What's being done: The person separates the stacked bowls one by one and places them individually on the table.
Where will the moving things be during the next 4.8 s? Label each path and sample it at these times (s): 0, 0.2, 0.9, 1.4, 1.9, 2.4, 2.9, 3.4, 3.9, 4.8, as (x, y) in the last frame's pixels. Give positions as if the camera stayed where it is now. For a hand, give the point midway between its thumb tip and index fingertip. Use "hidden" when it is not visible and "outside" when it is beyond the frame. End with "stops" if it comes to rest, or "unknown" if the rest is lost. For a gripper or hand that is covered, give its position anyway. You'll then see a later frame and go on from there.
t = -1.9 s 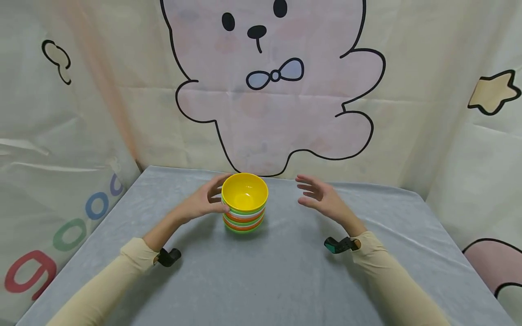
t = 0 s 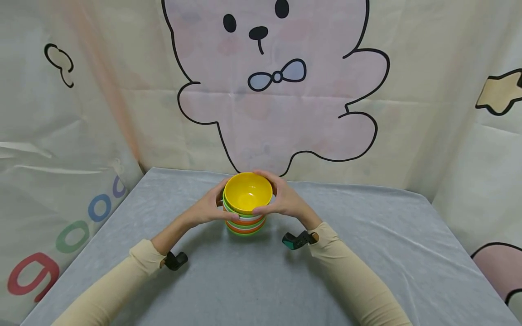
yellow bowl: (249, 193) (257, 182) (317, 186) (326, 198) (319, 193) (305, 188) (296, 187) stops
right hand: (254, 190) (264, 181) (323, 186) (334, 198) (326, 193) (311, 188) (303, 185) (303, 186) (310, 185) (322, 189)

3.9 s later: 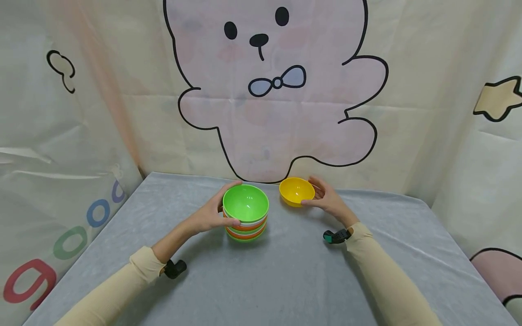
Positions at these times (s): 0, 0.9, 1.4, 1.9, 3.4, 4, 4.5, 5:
green bowl: (245, 204) (245, 204) (245, 204) (245, 204) (246, 205) (246, 204) (248, 203) (258, 192)
right hand: (310, 189) (323, 194) (313, 197) (297, 197) (254, 202) (252, 202) (255, 200) (264, 192)

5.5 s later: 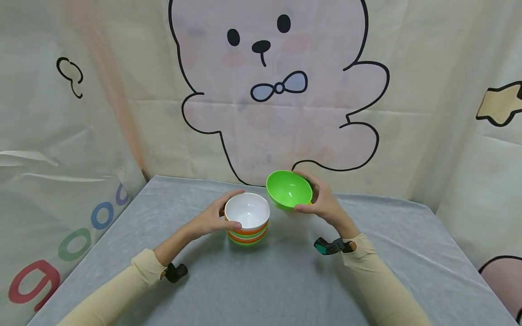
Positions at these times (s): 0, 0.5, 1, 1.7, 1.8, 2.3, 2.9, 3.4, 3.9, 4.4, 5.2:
green bowl: (289, 189) (304, 198) (316, 204) (328, 207) (330, 207) (338, 204) (340, 201) stops
right hand: (295, 190) (312, 197) (324, 204) (337, 208) (340, 207) (348, 204) (349, 199) (347, 198) (350, 200) (360, 205) (369, 203)

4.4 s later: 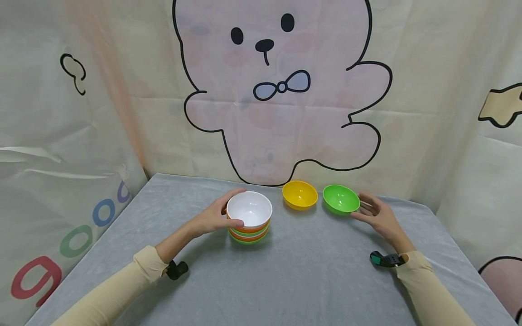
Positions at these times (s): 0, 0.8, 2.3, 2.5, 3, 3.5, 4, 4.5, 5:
right hand: (361, 205) (371, 203) (319, 200) (312, 201) (293, 200) (276, 205) (262, 208) (257, 208) (256, 208)

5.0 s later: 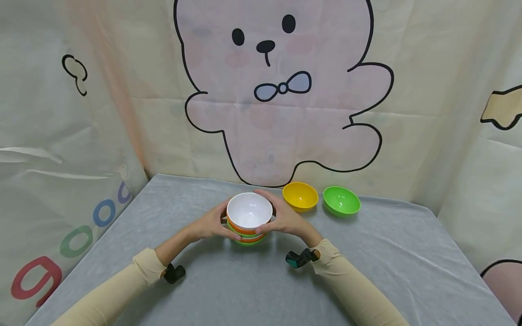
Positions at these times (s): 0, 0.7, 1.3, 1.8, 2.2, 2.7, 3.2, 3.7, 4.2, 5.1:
white bowl: (250, 211) (250, 209) (264, 197) (289, 194) (309, 199) (334, 206) (343, 212) (353, 218) (367, 223) (389, 226)
right hand: (256, 209) (255, 209) (270, 196) (295, 195) (317, 200) (342, 207) (352, 213) (362, 219) (375, 224) (398, 227)

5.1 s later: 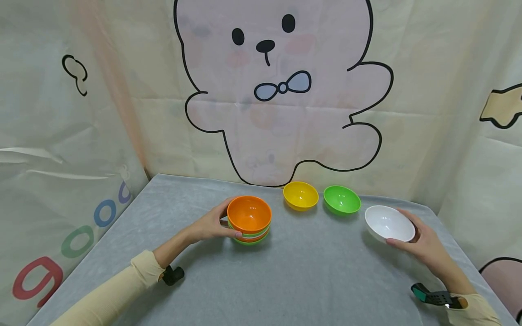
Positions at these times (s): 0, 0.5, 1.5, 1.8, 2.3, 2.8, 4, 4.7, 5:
white bowl: (389, 225) (391, 221) (386, 209) stops
right hand: (398, 226) (399, 221) (393, 211) (394, 212) (407, 215) (418, 216) (387, 212) (350, 211) (333, 209)

